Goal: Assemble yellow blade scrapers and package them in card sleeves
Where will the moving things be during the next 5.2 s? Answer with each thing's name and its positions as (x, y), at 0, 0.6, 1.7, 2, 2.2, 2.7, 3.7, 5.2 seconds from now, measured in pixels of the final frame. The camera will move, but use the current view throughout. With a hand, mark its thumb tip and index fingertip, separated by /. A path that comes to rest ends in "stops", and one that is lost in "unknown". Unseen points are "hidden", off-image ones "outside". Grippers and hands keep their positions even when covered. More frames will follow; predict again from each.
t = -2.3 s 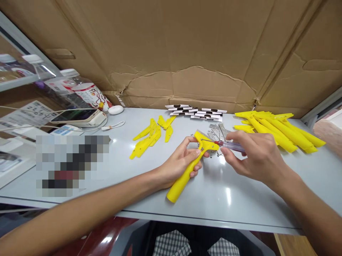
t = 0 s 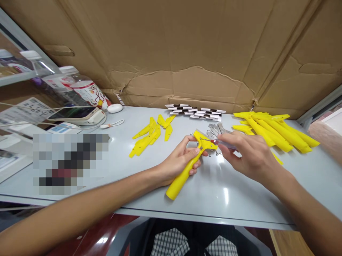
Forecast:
right hand: (223, 144)/(220, 141) (225, 146)/(219, 144) (222, 144)/(227, 148) (224, 145)/(226, 143) (223, 143)/(227, 148) (223, 145)/(225, 146) (224, 145)/(225, 145) (223, 148)/(221, 154)

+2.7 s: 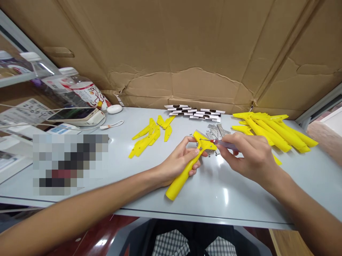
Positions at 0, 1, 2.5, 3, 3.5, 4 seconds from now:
right hand: (222, 145)/(224, 147) (223, 145)/(224, 145) (222, 149)/(220, 155) (221, 150)/(223, 150) (221, 144)/(230, 146) (222, 143)/(230, 143)

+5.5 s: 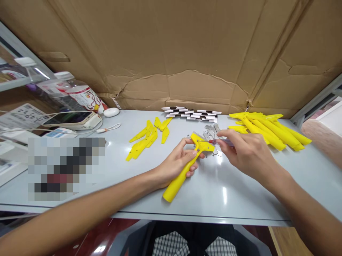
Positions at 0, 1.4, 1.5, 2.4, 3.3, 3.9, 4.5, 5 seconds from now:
right hand: (219, 141)/(219, 140) (218, 143)/(225, 143) (219, 144)/(224, 144) (218, 141)/(225, 142) (219, 146)/(222, 147) (215, 145)/(229, 150) (219, 150)/(217, 151) (218, 147)/(222, 151)

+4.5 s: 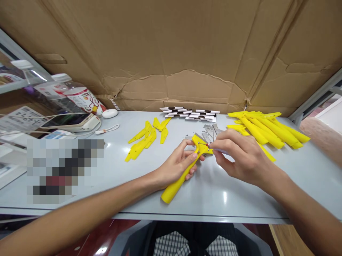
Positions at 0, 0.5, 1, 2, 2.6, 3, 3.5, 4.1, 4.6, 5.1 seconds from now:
right hand: (217, 150)/(214, 151) (216, 146)/(220, 150) (215, 146)/(219, 146) (218, 148)/(219, 156) (217, 145)/(218, 144) (217, 145)/(220, 143) (217, 145)/(218, 146) (222, 147)/(216, 155) (213, 151)/(213, 151) (214, 146)/(215, 146)

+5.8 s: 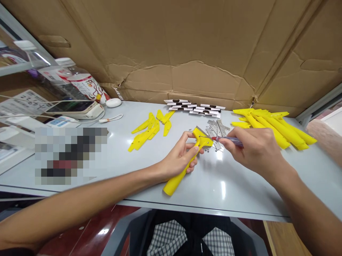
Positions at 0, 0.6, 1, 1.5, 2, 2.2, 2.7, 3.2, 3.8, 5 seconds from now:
yellow blade scraper: (185, 161) (185, 161) (184, 159) (180, 154) (181, 149) (184, 145) (185, 141) (179, 148) (180, 147) (184, 141)
small screwdriver with clear and red handle: (221, 139) (220, 138) (217, 141) (232, 137) (238, 137) (238, 139) (239, 140) (241, 144) stops
black and white card sleeve: hidden hidden hidden hidden hidden hidden hidden hidden (214, 107) (222, 96)
left hand: (203, 145)/(197, 142) (203, 145)/(197, 141) (201, 143)/(195, 138) (202, 143)/(191, 131) (198, 137)/(194, 133) (193, 130)/(189, 127) (189, 127)/(182, 122) (196, 132)/(188, 134) (187, 129)/(188, 130) (188, 127)/(193, 131)
right hand: (220, 141)/(229, 140) (222, 139)/(224, 140) (219, 145)/(216, 139) (233, 139)/(234, 141) (241, 139)/(240, 140) (242, 140)/(243, 145) (233, 140)/(239, 142) (231, 127)/(231, 126) (225, 110)/(222, 108) (237, 107)/(235, 107)

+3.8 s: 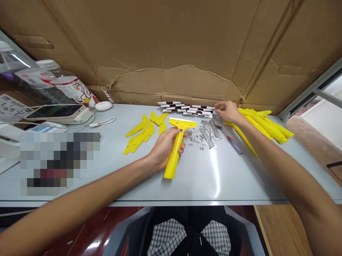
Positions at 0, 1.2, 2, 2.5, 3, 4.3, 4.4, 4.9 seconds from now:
yellow blade scraper: (175, 147) (179, 142) (184, 134) (178, 126) (179, 128) (176, 126) (173, 123) (167, 117)
black and white card sleeve: (206, 108) (213, 98) (206, 129) (207, 125) (202, 144) (212, 143) (212, 145) (206, 147)
left hand: (182, 129)/(182, 131) (183, 128)/(187, 131) (182, 122)/(183, 125) (174, 115)/(174, 118) (176, 118)/(177, 120) (171, 115)/(172, 117) (168, 113)/(169, 115) (162, 107)/(161, 110)
right hand: (216, 111)/(214, 108) (226, 108)/(224, 108) (220, 125)/(219, 117) (224, 124)/(221, 124) (212, 146)/(213, 150) (217, 128)/(213, 134) (214, 137)/(209, 137) (213, 145)/(208, 147)

